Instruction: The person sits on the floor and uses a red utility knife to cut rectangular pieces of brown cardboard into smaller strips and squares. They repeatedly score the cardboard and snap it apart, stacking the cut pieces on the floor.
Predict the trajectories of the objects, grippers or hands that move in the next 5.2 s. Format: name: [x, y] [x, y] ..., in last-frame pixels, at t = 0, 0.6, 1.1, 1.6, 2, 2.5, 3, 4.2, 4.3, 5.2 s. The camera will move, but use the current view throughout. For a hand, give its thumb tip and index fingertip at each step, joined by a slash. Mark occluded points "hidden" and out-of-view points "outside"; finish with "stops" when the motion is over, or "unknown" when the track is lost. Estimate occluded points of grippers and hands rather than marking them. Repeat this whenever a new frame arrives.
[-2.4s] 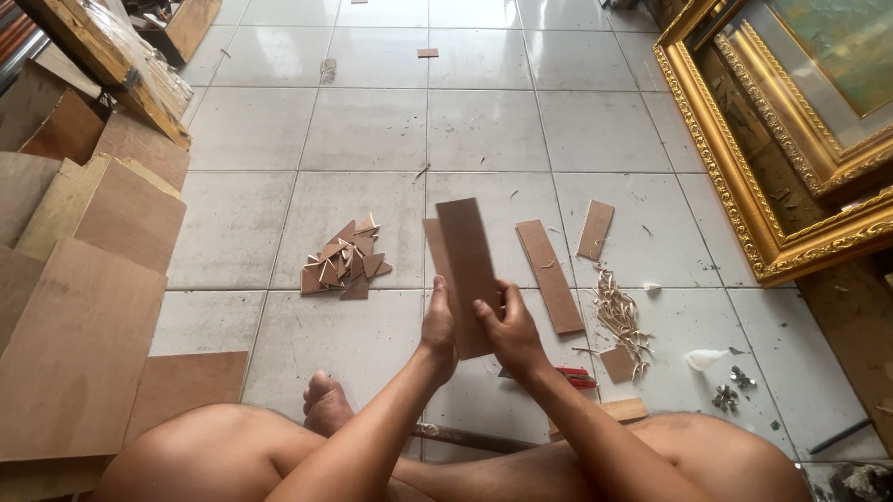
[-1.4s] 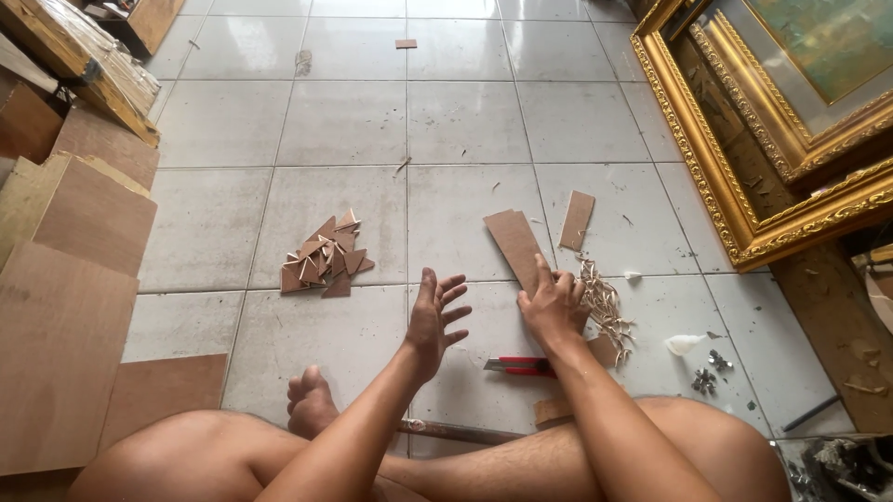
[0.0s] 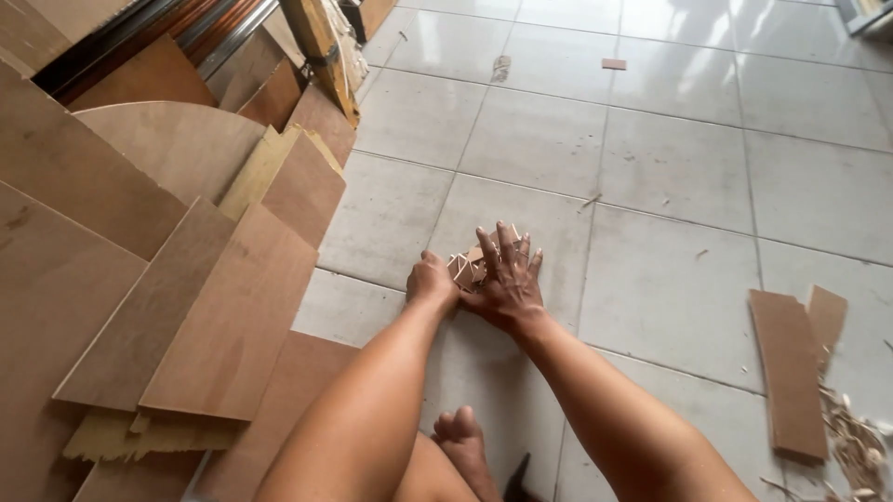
red utility knife: outside outside outside outside outside outside outside outside outside [800, 482]
dark brown cardboard sheet: [147, 307] [147, 307] [147, 307] [147, 307] [161, 315] [149, 324] outside [665, 355] [684, 371] [621, 366]
large light brown board: [230, 318] [230, 318] [272, 272] [315, 282] [311, 277] [255, 357] [242, 351] [231, 346] stops
left hand: [449, 285]/[430, 265] [337, 199]/[368, 225] [193, 375]/[174, 358] [242, 358]/[245, 349] [198, 351]/[207, 329] [94, 360]/[57, 337] outside [572, 322]/[545, 293] [580, 328]/[554, 295] [628, 444]/[632, 391]
right hand: [450, 296]/[481, 230] [435, 236]/[468, 223] [157, 349]/[184, 275] [310, 321]/[329, 300] [269, 310]/[316, 296] [154, 424]/[216, 360] [154, 462]/[188, 383] [699, 429]/[689, 417] [667, 442]/[656, 436] [722, 448]/[718, 446]

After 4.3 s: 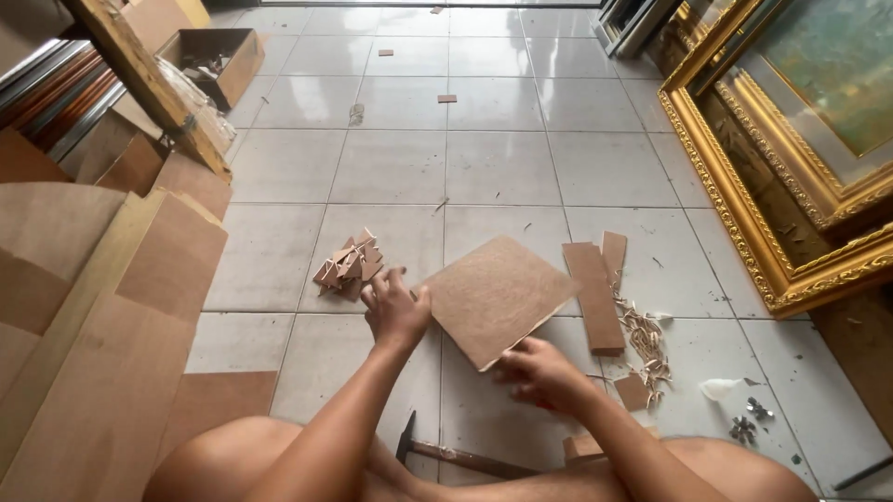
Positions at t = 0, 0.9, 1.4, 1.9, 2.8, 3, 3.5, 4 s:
red utility knife: [546, 389] [547, 338] [509, 286] [494, 258] [497, 277] [500, 287] [511, 336] [515, 380]
dark brown cardboard sheet: [498, 300] [464, 312] [460, 302] [458, 301] [459, 309] [459, 310] [462, 313] [460, 318]
left hand: [424, 291]/[403, 272] [483, 371]/[480, 331] [490, 367]/[484, 322] [493, 362]/[484, 317] [490, 366]/[484, 323] stops
right hand: [499, 355]/[495, 355] [534, 347]/[539, 350] [508, 299]/[513, 305] [498, 279]/[505, 278] [495, 302]/[513, 295] [500, 311]/[515, 305] [508, 362]/[525, 354] [519, 397]/[534, 383]

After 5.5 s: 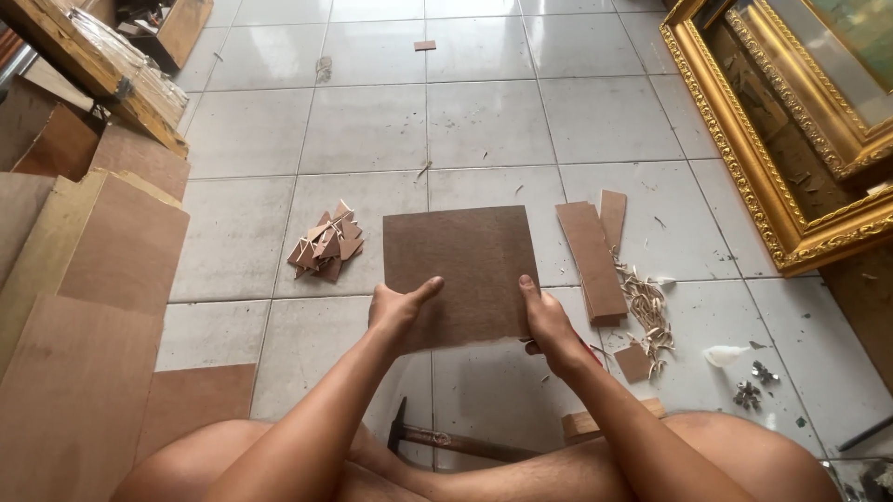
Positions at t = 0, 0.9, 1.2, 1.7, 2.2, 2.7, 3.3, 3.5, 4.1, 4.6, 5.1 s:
red utility knife: [532, 347] [532, 347] [532, 347] [532, 347] [555, 350] [504, 304] [451, 220] [452, 221] [457, 225] [464, 247] [486, 309]
brown cardboard strip: hidden hidden [573, 239] [597, 255] stops
left hand: [440, 278]/[390, 289] [451, 287]/[413, 289] [439, 283]/[406, 285] [436, 293]/[393, 289] [454, 343]/[440, 290] [471, 341]/[457, 300] [477, 339]/[459, 286] [479, 334]/[458, 283] [479, 337]/[458, 291] stops
right hand: [522, 276]/[524, 300] [529, 281]/[543, 287] [560, 275]/[588, 264] [596, 276]/[625, 264] [556, 342]/[574, 323] [500, 311]/[513, 310] [468, 242]/[478, 243] [471, 243]/[479, 245] [465, 248]/[481, 243] [471, 272]/[489, 267] [491, 331]/[507, 320]

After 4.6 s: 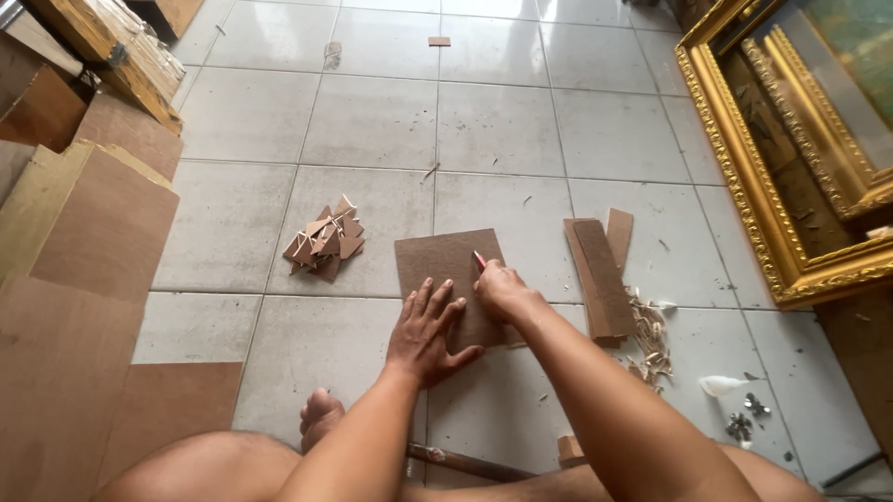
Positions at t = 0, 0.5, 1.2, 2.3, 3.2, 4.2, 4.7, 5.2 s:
red utility knife: [480, 262] [496, 322] [524, 361] [571, 353] [571, 353] [571, 353] [571, 353] [565, 346]
dark brown cardboard sheet: [456, 291] [458, 293] [455, 294] [465, 308] [478, 296] [438, 295] [456, 307] [459, 305]
left hand: [481, 353]/[463, 303] [480, 352]/[460, 303] [470, 357]/[458, 301] [445, 303]/[400, 315] [470, 310]/[427, 297] [437, 300]/[402, 295] [449, 315]/[415, 300] [450, 327]/[414, 295]
right hand: [478, 284]/[495, 279] [494, 346]/[510, 336] [522, 375]/[538, 371] [505, 305]/[518, 313] [505, 316]/[512, 305] [574, 292]/[612, 279] [593, 292]/[626, 280] [550, 356]/[573, 330]

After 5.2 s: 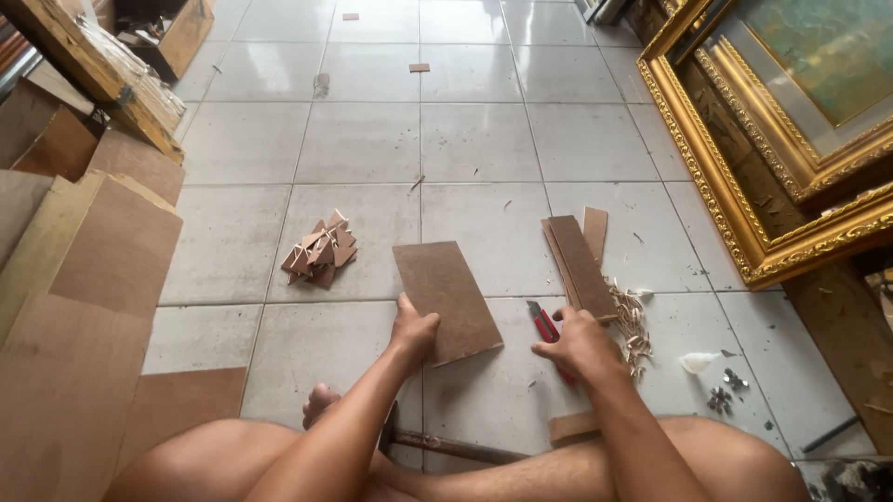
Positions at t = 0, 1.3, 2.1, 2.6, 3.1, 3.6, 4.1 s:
red utility knife: [548, 333] [445, 247] [446, 252] [460, 291] [484, 348] [519, 351] [524, 309]
left hand: [439, 321]/[405, 295] [455, 363]/[436, 302] [458, 360]/[438, 302] [459, 355]/[436, 301] [457, 355]/[433, 299] [457, 367]/[430, 296] [435, 301]/[405, 315]
right hand: [535, 344]/[556, 319] [451, 260]/[459, 260] [448, 268]/[462, 264] [463, 311]/[476, 305] [487, 370]/[500, 361] [514, 360]/[529, 362] [517, 317]/[531, 301]

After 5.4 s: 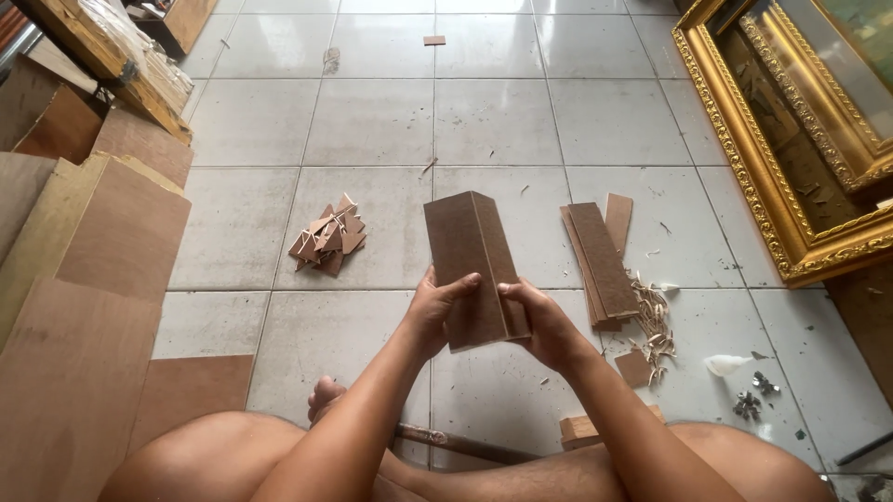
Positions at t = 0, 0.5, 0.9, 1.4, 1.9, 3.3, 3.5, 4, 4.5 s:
red utility knife: hidden [571, 330] [571, 330] [571, 330] [571, 330] [477, 254] [465, 239] [453, 239] [456, 239]
dark brown cardboard sheet: [472, 271] [473, 271] [428, 275] [443, 286] [444, 287] [467, 293] stops
brown cardboard strip: hidden hidden [557, 236] [611, 253] [601, 256] stops
left hand: [492, 275]/[471, 258] [473, 279]/[452, 269] [441, 279]/[426, 272] [451, 279]/[437, 275] [452, 283]/[437, 275] [476, 353]/[451, 287] [479, 353]/[454, 289] [475, 353]/[453, 288] [471, 353]/[447, 287]
right hand: [501, 284]/[492, 280] [478, 293]/[496, 278] [538, 269]/[571, 249] [597, 276]/[633, 252] [592, 277]/[638, 260] [480, 263]/[490, 266] [477, 251]/[486, 254] [467, 256]/[476, 257] [460, 258]/[476, 253]

